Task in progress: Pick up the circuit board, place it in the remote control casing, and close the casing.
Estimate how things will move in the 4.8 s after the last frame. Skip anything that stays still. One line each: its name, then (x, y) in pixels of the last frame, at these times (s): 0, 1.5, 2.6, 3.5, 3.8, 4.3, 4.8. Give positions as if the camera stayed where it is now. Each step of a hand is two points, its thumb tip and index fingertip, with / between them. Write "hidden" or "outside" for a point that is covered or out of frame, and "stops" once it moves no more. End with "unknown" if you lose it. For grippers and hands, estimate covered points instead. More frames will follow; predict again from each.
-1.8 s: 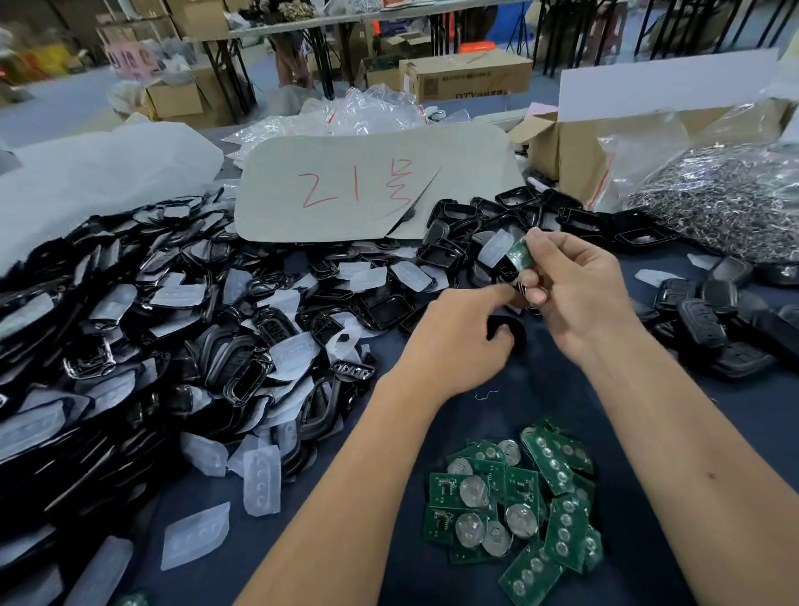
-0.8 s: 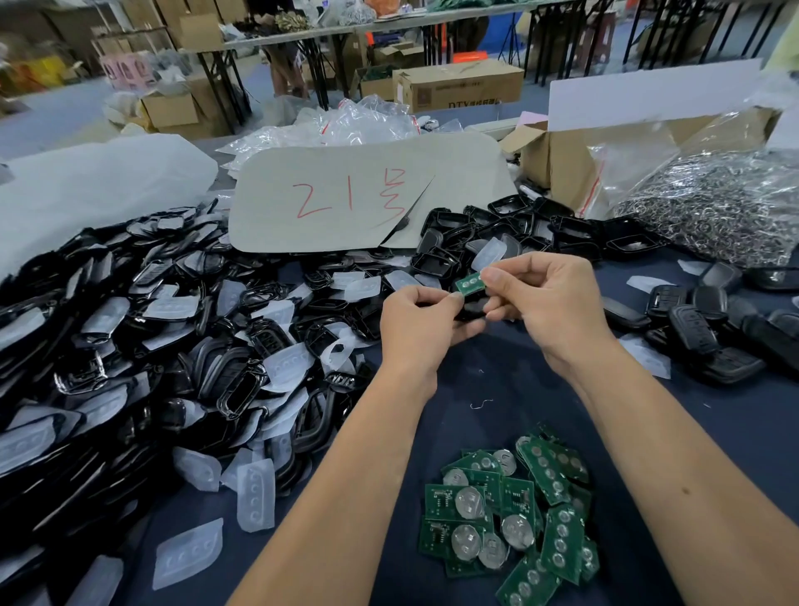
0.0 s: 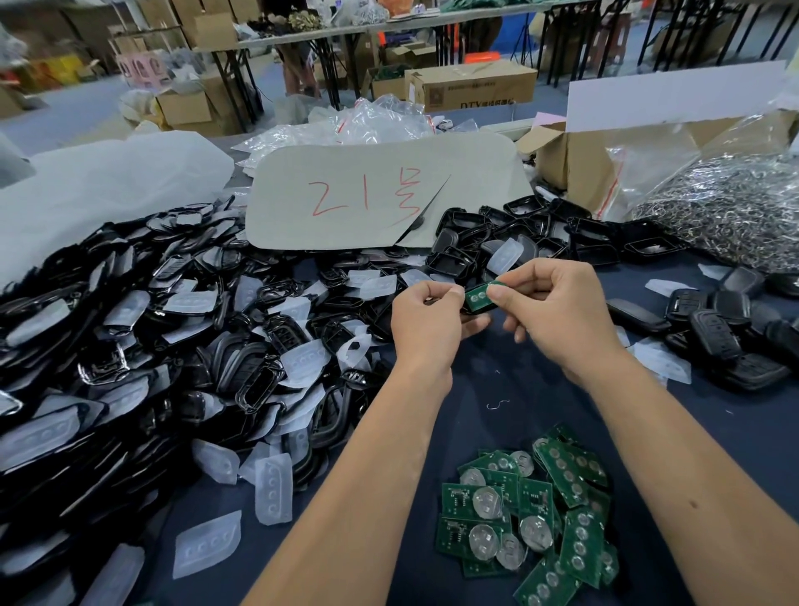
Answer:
green circuit board: (479, 296) (477, 290) (109, 268) (122, 252) (197, 222) (455, 376) (475, 389)
black remote casing back shell: (474, 306) (473, 283) (97, 272) (110, 254) (187, 224) (454, 372) (475, 389)
black remote cover with button pad: hidden hidden hidden (188, 277) (353, 255) (475, 294) (492, 290)
left hand: (454, 292)/(460, 297) (465, 287)/(454, 282) (83, 284)/(64, 279) (99, 268)/(74, 271) (173, 231)/(153, 231) (446, 365)/(450, 352) (472, 319)/(468, 320)
right hand: (491, 289)/(499, 291) (483, 290)/(484, 290) (176, 319)/(148, 296) (223, 298)/(175, 284) (391, 286)/(357, 268) (490, 327)/(480, 299) (508, 296)/(504, 285)

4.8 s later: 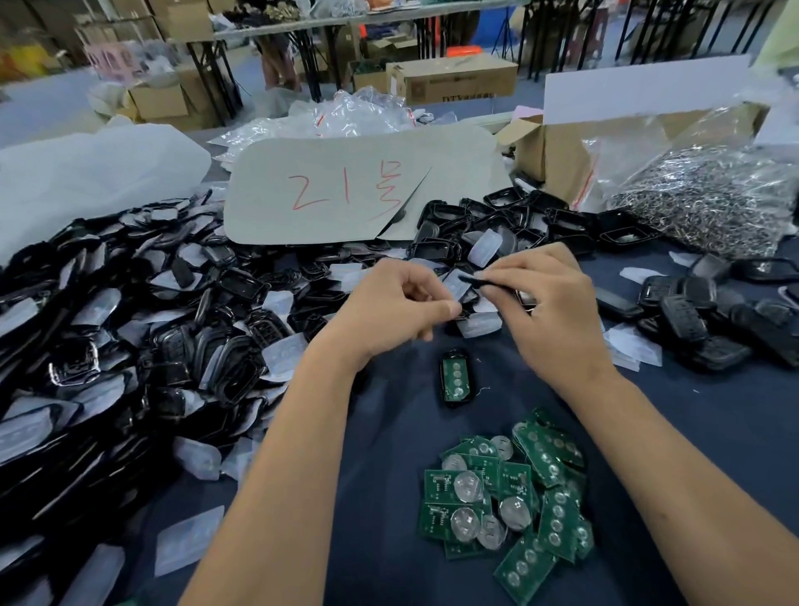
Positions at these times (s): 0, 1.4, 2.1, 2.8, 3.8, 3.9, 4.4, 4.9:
black remote cover with button pad: (472, 280) (481, 273) (470, 300) (477, 297) (451, 293) (454, 276) (475, 267) (485, 273)
left hand: (452, 309)/(448, 311) (460, 287)/(467, 277) (460, 302)/(467, 292) (463, 291)/(476, 287) (436, 278)/(440, 284) (433, 255)/(447, 279) (460, 275)/(469, 268) (467, 280)/(476, 270)
right hand: (487, 286)/(483, 275) (486, 282)/(497, 263) (488, 268)/(483, 262) (487, 279)/(486, 277) (456, 304)/(457, 283) (466, 288)/(464, 284) (479, 277)/(477, 270) (495, 275)/(506, 246)

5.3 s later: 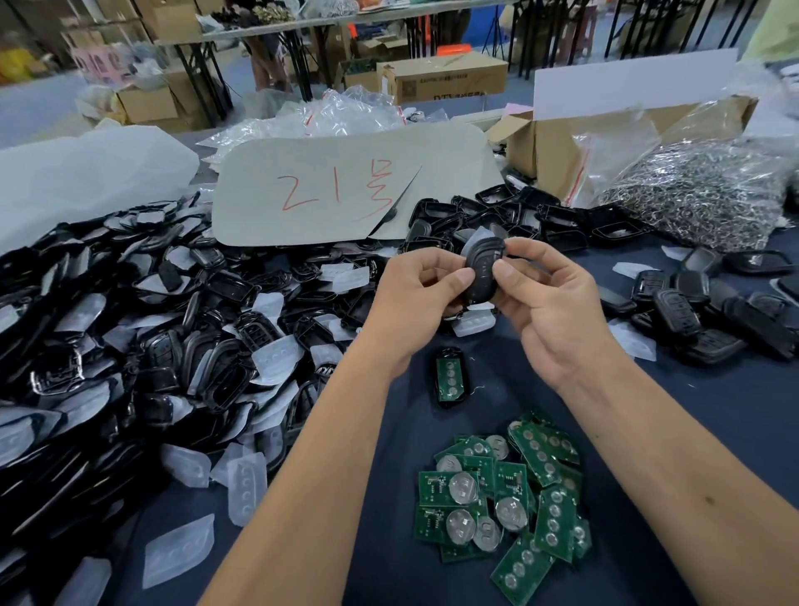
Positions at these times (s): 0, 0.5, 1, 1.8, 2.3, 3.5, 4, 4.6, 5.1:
green circuit board: (449, 376) (449, 376) (449, 376) (459, 369) (447, 291) hidden hidden hidden hidden
black remote casing back shell: (449, 376) (449, 376) (449, 376) (462, 362) (440, 285) (477, 285) (484, 285) (482, 294) (481, 299)
black remote cover with button pad: (483, 269) (470, 266) (485, 252) (513, 256) (489, 277) (484, 277) (487, 282) (482, 291) (481, 297)
left hand: (463, 275)/(472, 275) (451, 273)/(466, 276) (466, 272)/(469, 274) (478, 358)/(455, 340) (436, 271)/(441, 271) (476, 290)/(476, 285) (478, 307)/(487, 293) (474, 312)/(484, 294) (460, 319)/(460, 302)
right hand: (494, 267)/(504, 248) (479, 278)/(483, 248) (478, 263)/(486, 250) (532, 246)/(504, 236) (507, 263)/(480, 253) (495, 274)/(490, 266) (500, 255)/(495, 257) (491, 280)/(484, 276) (476, 308)/(474, 287)

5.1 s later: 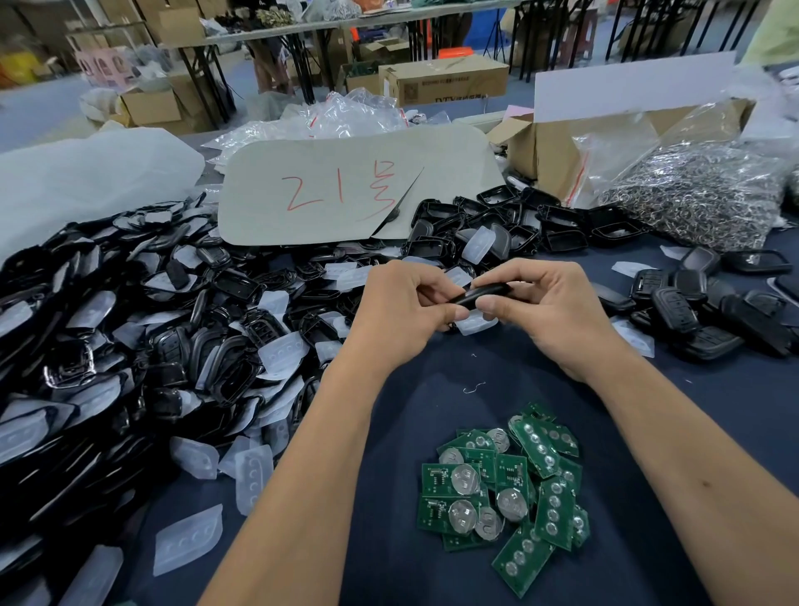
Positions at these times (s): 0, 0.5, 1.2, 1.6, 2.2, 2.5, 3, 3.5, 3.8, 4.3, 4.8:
black remote casing back shell: (482, 296) (480, 295) (464, 275) (468, 278) (661, 260) (704, 314) stops
black remote cover with button pad: (482, 294) (480, 292) (464, 273) (468, 275) (661, 259) (704, 312) stops
green circuit board: (451, 480) (451, 480) (451, 480) (451, 480) (451, 480) (451, 480) (451, 480) (451, 480) (451, 480) (451, 480) (429, 438)
black remote casing back shell: hidden hidden hidden hidden (526, 285) (526, 285) (526, 285) (533, 280) (486, 278) (417, 301) (438, 297)
left hand: (461, 316)/(461, 299) (463, 313)/(468, 274) (485, 305)/(476, 282) (484, 303)/(482, 288) (566, 282)/(565, 278) (495, 271)/(502, 271) (423, 296)/(430, 295) (438, 282)/(447, 283) (463, 261)/(466, 300) (400, 314)/(409, 299) (405, 311)/(421, 294)
right hand: (478, 305)/(475, 285) (467, 311)/(470, 289) (482, 260)/(476, 285) (487, 260)/(495, 294) (650, 276)/(638, 270) (628, 268)/(609, 254) (483, 344)/(510, 347) (540, 291)/(532, 270) (497, 295)/(492, 274) (452, 384)/(455, 370) (437, 459)/(449, 438)

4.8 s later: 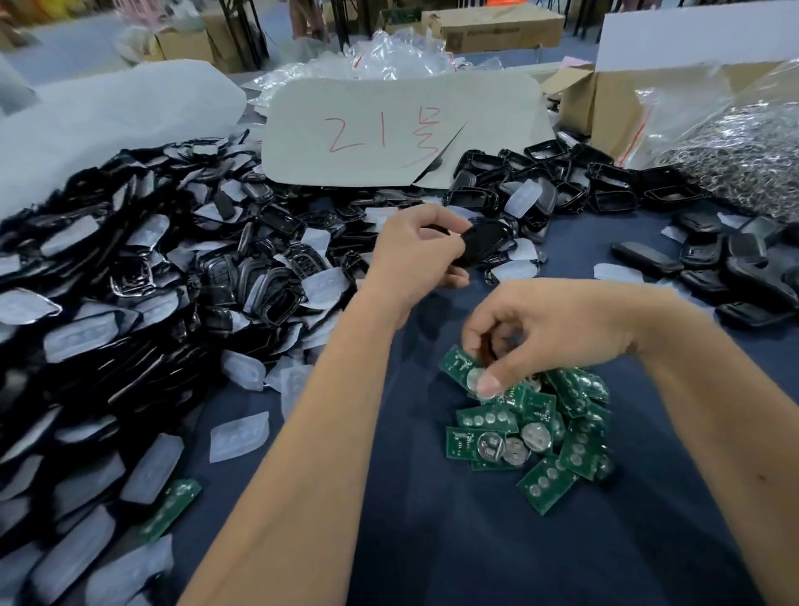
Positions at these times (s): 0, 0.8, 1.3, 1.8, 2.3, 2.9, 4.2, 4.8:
green circuit board: (464, 371) (496, 249) (461, 261) (463, 267) (465, 268) (461, 266) (478, 310) (478, 309)
black remote casing back shell: (482, 241) (450, 271) (453, 271) (458, 277) (462, 276) (456, 265) (478, 311) (478, 310)
black remote cover with button pad: hidden (488, 234) (488, 234) (488, 234) (488, 234) (488, 234) (487, 231) (490, 276)
left hand: (445, 255)/(463, 240) (434, 274)/(427, 261) (428, 269)/(447, 257) (430, 268)/(451, 258) (446, 266)/(452, 260) (458, 273)/(450, 256) (474, 281)/(472, 276) (461, 252)/(460, 262)
right hand: (471, 391)/(484, 373) (479, 271)/(498, 290) (476, 253)/(477, 248) (479, 253)/(485, 261) (477, 254)/(485, 264) (476, 253)/(485, 262) (498, 242)/(481, 229) (482, 258)/(489, 236)

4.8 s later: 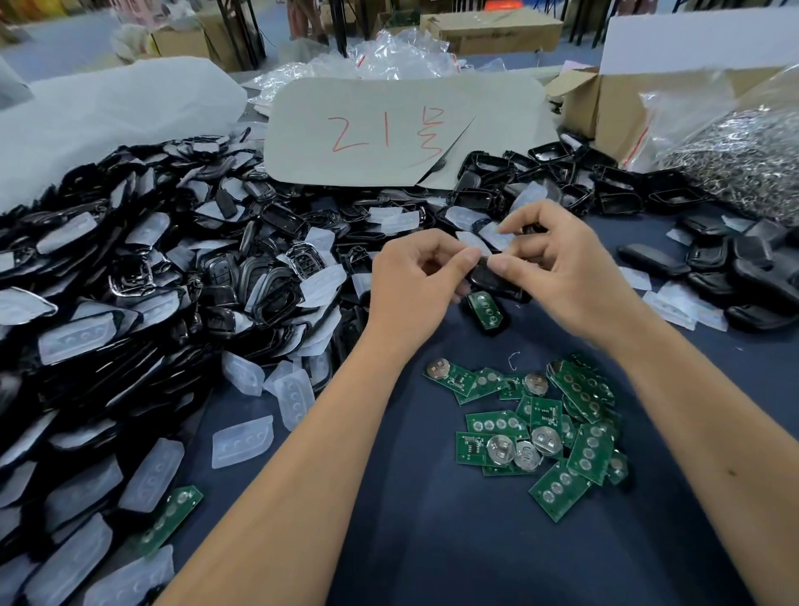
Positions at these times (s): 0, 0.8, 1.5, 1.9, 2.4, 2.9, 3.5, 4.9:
green circuit board: (486, 311) (486, 311) (486, 311) (477, 281) (466, 256) (470, 250) hidden hidden
black remote casing back shell: (486, 312) (486, 312) (486, 312) (480, 273) (463, 252) (468, 248) (493, 258) (497, 274)
black remote cover with button pad: (497, 277) (499, 242) (508, 240) (536, 231) (506, 255) (504, 256) (500, 247) (498, 269)
left hand: (469, 253)/(468, 263) (477, 256)/(484, 239) (496, 264)/(493, 249) (504, 276)/(474, 265) (465, 267)/(454, 229) (469, 260)/(459, 231) (485, 271)/(494, 258) (481, 291)/(480, 279)
right hand: (490, 259)/(497, 237) (513, 250)/(508, 231) (501, 236)/(504, 225) (556, 220)/(534, 213) (523, 247)/(505, 234) (514, 250)/(500, 237) (493, 250)/(500, 242) (499, 282)/(497, 263)

